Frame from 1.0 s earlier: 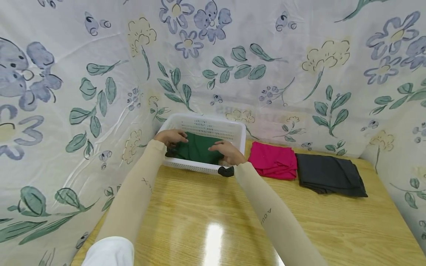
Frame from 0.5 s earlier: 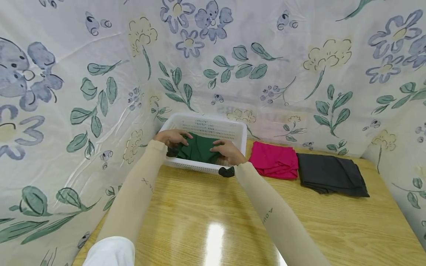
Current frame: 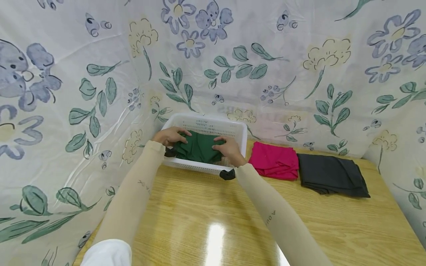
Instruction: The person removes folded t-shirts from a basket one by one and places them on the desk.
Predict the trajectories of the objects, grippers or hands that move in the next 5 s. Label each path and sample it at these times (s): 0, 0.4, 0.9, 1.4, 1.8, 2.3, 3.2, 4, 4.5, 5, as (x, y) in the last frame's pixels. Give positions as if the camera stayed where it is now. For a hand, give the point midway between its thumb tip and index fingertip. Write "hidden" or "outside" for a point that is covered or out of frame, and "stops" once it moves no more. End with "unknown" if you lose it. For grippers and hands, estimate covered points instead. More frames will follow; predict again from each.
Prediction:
folded green t-shirt: (198, 148) (198, 144) (204, 140) (210, 136) (220, 137) (236, 141) (265, 158) (287, 175) (296, 188) (298, 198)
left hand: (179, 138) (178, 135) (180, 133) (186, 130) (195, 131) (210, 135) (237, 152) (258, 167) (266, 180) (270, 190)
right hand: (203, 143) (204, 140) (209, 137) (217, 134) (227, 135) (244, 141) (276, 159) (296, 176) (304, 188) (305, 195)

